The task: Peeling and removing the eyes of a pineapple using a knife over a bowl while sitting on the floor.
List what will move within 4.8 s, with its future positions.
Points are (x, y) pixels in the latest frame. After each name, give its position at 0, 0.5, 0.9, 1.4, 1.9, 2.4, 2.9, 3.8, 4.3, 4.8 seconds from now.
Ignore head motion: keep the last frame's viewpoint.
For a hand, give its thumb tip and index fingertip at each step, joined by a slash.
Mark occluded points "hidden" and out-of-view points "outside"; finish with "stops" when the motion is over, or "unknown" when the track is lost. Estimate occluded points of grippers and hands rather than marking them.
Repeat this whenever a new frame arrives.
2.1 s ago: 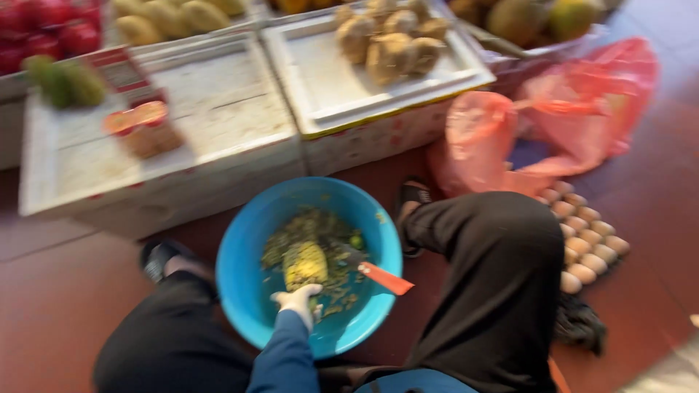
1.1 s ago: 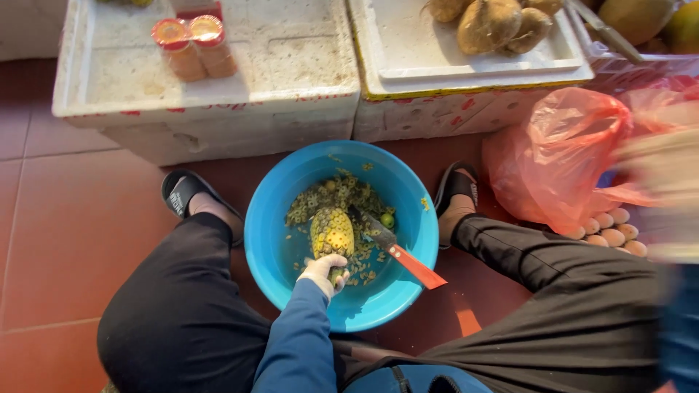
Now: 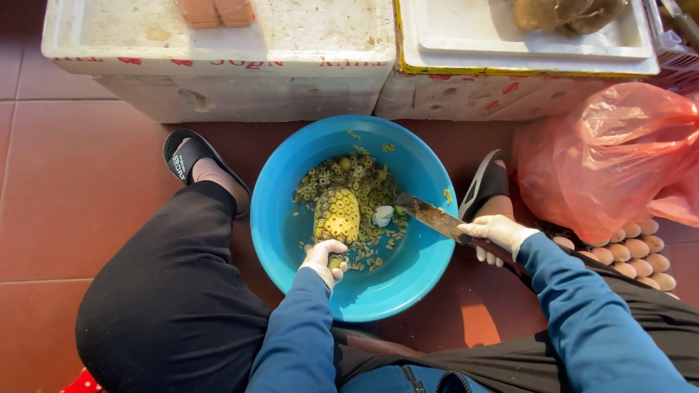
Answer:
knife with orange handle: (453, 227) (518, 239) (503, 184) (462, 224) (461, 166) (438, 161) (424, 136) (411, 142) (425, 175) (401, 223)
left hand: (344, 250)/(331, 247) (340, 248)/(338, 247) (343, 251)/(329, 247) (349, 246)/(329, 239) (352, 250)/(333, 243) (352, 248)/(324, 244) (350, 249)/(335, 244) (352, 246)/(325, 240) (353, 243)/(319, 240) (350, 242)/(318, 236)
right hand: (464, 228)/(469, 239) (538, 236)/(546, 260) (520, 209)/(529, 182) (471, 246)/(485, 234) (478, 186)/(485, 168) (456, 170)/(451, 163) (438, 150)/(437, 134) (427, 139)/(413, 136) (425, 202)/(438, 188) (401, 247)/(417, 259)

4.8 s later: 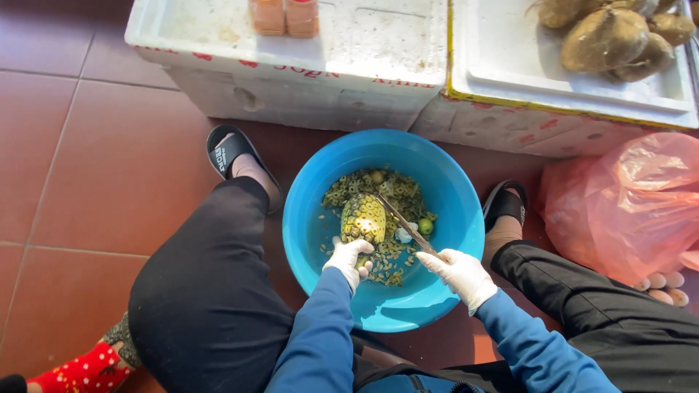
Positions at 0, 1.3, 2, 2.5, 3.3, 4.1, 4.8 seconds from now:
knife with orange handle: (417, 238) (397, 205) (389, 230) (392, 240) (386, 218) (385, 213) (379, 205)
left hand: (369, 249)/(336, 241) (369, 257)/(335, 227) (368, 250)/(335, 231) (375, 257)/(345, 231) (370, 261)/(340, 226) (365, 259)/(335, 220) (359, 262)/(331, 223)
right hand: (420, 259)/(433, 272) (392, 207)/(415, 226) (386, 238)/(413, 250) (389, 247)/(415, 256) (410, 239)/(390, 224) (405, 234)/(387, 221) (384, 203)/(397, 230)

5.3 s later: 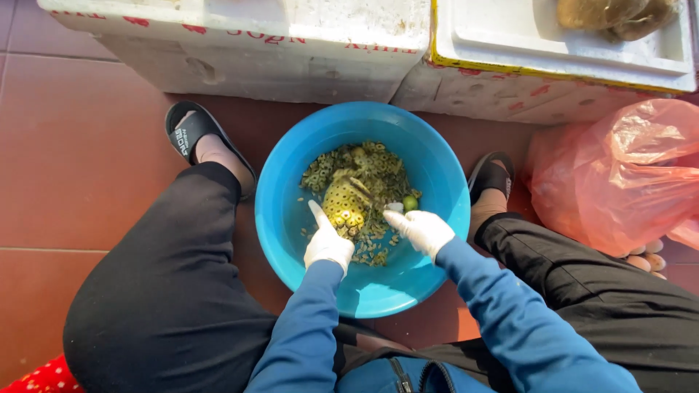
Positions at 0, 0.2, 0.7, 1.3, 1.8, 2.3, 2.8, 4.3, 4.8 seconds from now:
knife with orange handle: (375, 205) (375, 233) (376, 230) (372, 196) (367, 197) (366, 188) (386, 194) (390, 199) (389, 223)
left hand: (337, 246)/(309, 204) (346, 230)/(325, 225) (342, 241)/(320, 220) (338, 247)/(314, 213) (337, 251)/(310, 215) (335, 254)/(309, 217) (337, 252)/(317, 214) (358, 222)/(332, 213) (367, 229)/(335, 212)
right hand: (384, 213)/(405, 237) (375, 241)/(405, 250) (375, 240)/(404, 248) (369, 198)/(390, 217) (364, 204)/(388, 217) (381, 210)/(381, 206) (388, 199)/(418, 214) (398, 212)/(411, 232) (394, 234)/(419, 230)

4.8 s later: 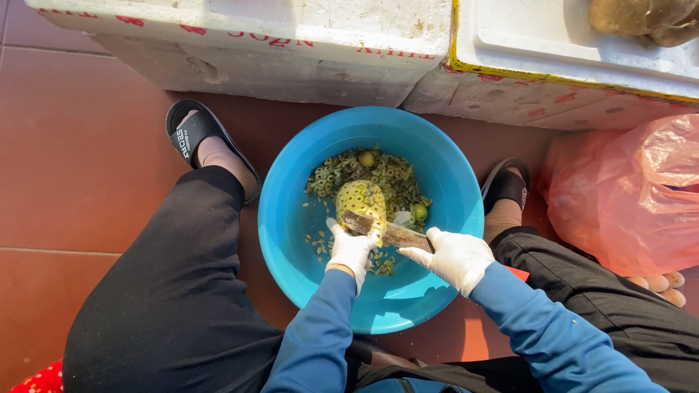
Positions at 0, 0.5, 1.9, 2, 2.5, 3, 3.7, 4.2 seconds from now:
knife with orange handle: (400, 236) (386, 217) (382, 196) (381, 193) (377, 186) (382, 190) (392, 226) (395, 220)
left hand: (376, 240)/(343, 220) (373, 244)/(340, 221) (363, 254)/(331, 221) (364, 255)/(332, 220) (363, 253)/(333, 219) (367, 252)/(335, 219) (374, 241)/(340, 225) (376, 242)/(344, 224)
right hand: (405, 250)/(431, 243) (387, 225)/(417, 237) (396, 231)/(399, 212) (398, 230)/(401, 217) (381, 187)/(401, 221) (390, 199)/(406, 226) (395, 238)/(422, 241) (396, 232)/(422, 235)

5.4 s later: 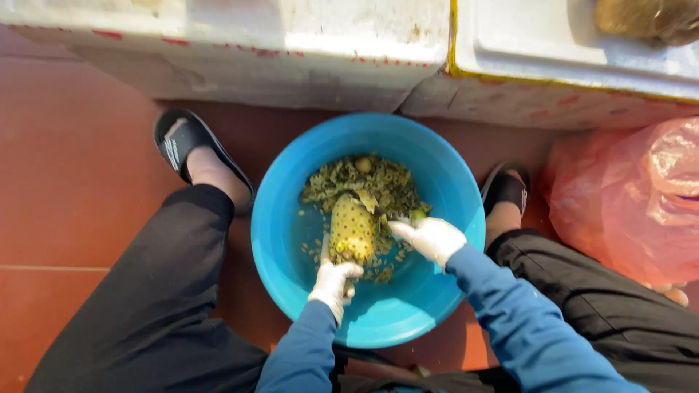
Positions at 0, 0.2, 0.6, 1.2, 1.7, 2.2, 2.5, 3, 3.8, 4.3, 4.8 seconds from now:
pineapple: (352, 228) (354, 224) (344, 220) (359, 221) (358, 220) (361, 227) (356, 223) (357, 224) (351, 221) (351, 209) (350, 211)
knife with orange handle: (382, 215) (378, 198) (363, 196) (395, 200) (389, 233) (388, 217) (390, 234) (380, 213) (374, 199) (385, 229) (384, 230)
left hand: (360, 269)/(328, 237) (360, 271)/(330, 242) (352, 264)/(320, 230) (367, 258)/(347, 238) (373, 256)/(346, 239) (376, 262)/(350, 245) (373, 260)/(350, 247) (371, 259)/(347, 243) (360, 259)/(341, 243) (356, 245)/(354, 242) (361, 244)/(354, 243)
right hand: (379, 217)/(407, 238) (379, 206)/(401, 228) (371, 196)/(390, 228) (405, 213)/(414, 248) (394, 245)/(419, 243) (386, 228)/(413, 238) (389, 250)/(420, 248) (374, 219)/(400, 233) (378, 207)/(395, 229) (391, 241)/(415, 249) (384, 243)/(413, 252)

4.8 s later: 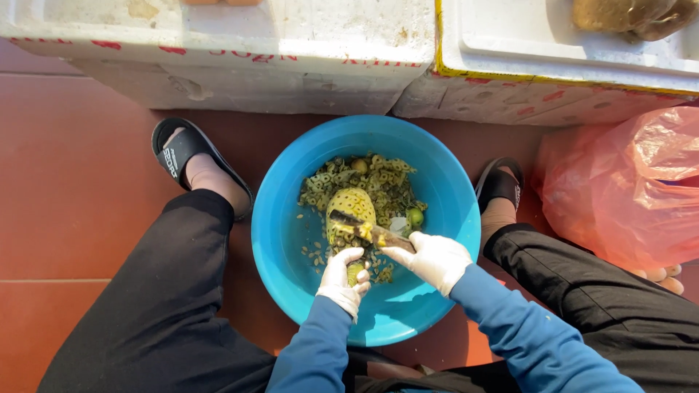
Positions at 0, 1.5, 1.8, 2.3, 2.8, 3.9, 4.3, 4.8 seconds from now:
pineapple: (351, 218) (356, 224) (357, 222) (356, 231) (357, 230) (356, 218) (373, 231) (379, 253)
knife with orange handle: (384, 236) (371, 200) (392, 223) (385, 217) (388, 214) (417, 215) (434, 310) (435, 322)
left hand: (362, 251)/(355, 251) (366, 258)/(345, 250) (368, 260)/(349, 252) (364, 268)/(345, 252) (363, 270)/(344, 250) (354, 257)/(358, 256) (356, 294)/(369, 290) (373, 313)/(375, 304)
right hand: (385, 249)/(413, 257) (372, 200)/(395, 219) (393, 235)/(420, 239) (383, 227)/(411, 240) (395, 223)/(417, 246) (438, 233)/(432, 258) (443, 355)/(468, 327) (440, 366)/(477, 348)

